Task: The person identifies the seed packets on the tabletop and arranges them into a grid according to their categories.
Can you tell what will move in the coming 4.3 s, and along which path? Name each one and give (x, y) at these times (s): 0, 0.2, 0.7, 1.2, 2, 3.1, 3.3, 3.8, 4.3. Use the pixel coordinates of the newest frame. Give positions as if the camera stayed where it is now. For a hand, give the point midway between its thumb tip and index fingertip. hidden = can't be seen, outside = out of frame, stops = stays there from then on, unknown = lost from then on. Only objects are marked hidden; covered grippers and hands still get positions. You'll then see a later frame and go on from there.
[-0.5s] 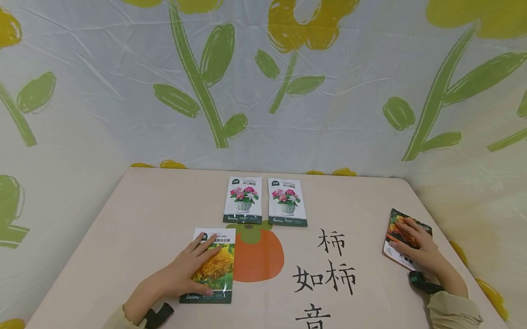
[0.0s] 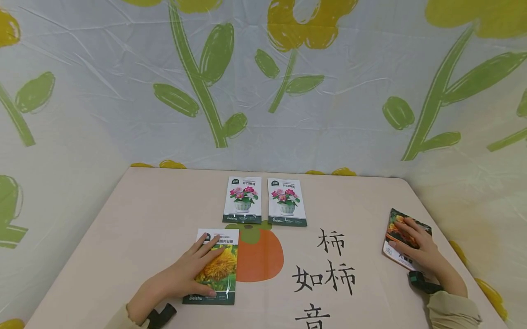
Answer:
yellow sunflower seed packet: hidden hidden (218, 265) (221, 265) hidden (230, 265) hidden hidden hidden

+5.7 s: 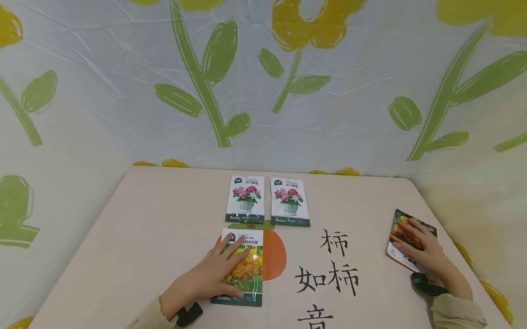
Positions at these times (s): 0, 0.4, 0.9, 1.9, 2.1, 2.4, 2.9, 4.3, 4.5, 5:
dark orange marigold seed packet: (411, 241) (411, 241) (410, 242) (402, 240) (401, 240) (401, 240) (395, 240) (386, 238) stops
right hand: (409, 233) (408, 233) (407, 235) (400, 234) (398, 234) (397, 234) (391, 233) (382, 233) stops

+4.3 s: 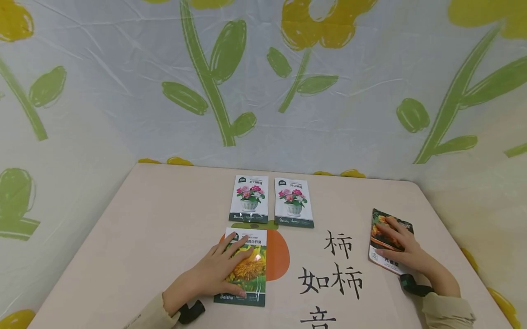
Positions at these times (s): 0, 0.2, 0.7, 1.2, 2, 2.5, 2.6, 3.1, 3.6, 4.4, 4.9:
dark orange marigold seed packet: (390, 241) (390, 241) (389, 241) (382, 240) (377, 240) (376, 241) (376, 242) (373, 243) (370, 245) (368, 248) (365, 251)
right hand: (386, 236) (386, 236) (384, 236) (377, 237) (373, 236) (370, 238) (370, 238) (367, 239) (365, 241) (360, 244) (360, 246)

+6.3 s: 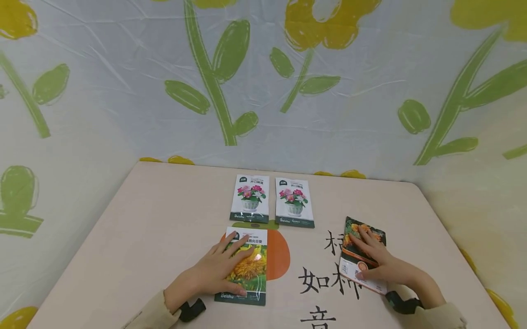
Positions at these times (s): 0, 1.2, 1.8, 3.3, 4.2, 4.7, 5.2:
dark orange marigold seed packet: (364, 255) (351, 261) (346, 265) (330, 274) (320, 274) (313, 272) (309, 272)
right hand: (360, 252) (348, 260) (342, 265) (326, 278) (316, 279) (310, 278) (305, 275)

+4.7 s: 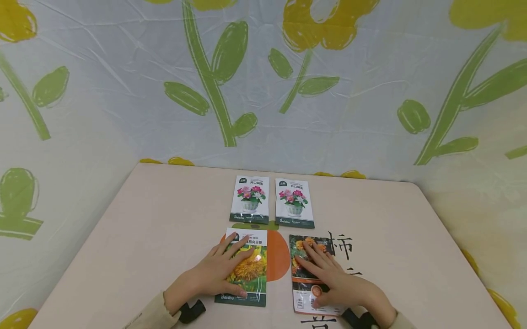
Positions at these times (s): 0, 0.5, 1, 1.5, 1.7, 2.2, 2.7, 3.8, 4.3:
dark orange marigold seed packet: (314, 273) (309, 273) (305, 272) (301, 270) (300, 270) (299, 269) hidden hidden (299, 268)

